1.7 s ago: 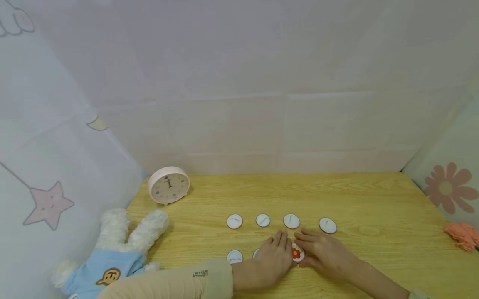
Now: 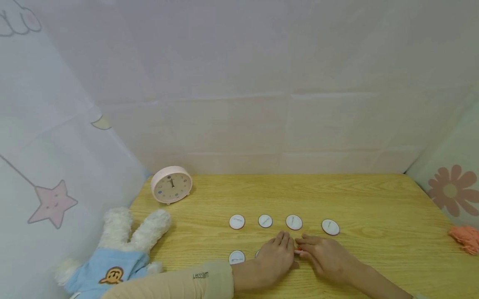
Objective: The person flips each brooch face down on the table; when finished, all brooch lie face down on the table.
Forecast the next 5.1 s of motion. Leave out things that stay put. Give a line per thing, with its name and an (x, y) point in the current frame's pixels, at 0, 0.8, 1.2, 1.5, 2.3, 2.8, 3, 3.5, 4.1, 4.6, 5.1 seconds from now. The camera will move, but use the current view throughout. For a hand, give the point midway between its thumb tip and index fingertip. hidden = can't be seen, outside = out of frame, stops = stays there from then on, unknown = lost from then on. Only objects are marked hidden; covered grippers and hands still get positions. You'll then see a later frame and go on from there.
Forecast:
left hand: (289, 252) (290, 250) (290, 250) (290, 251) (289, 253) (316, 252) (323, 257) (325, 261) (325, 258) (323, 258) (321, 256)
right hand: (291, 249) (291, 250) (290, 252) (290, 252) (290, 253) (311, 251) (324, 253) (329, 256) (325, 253) stops

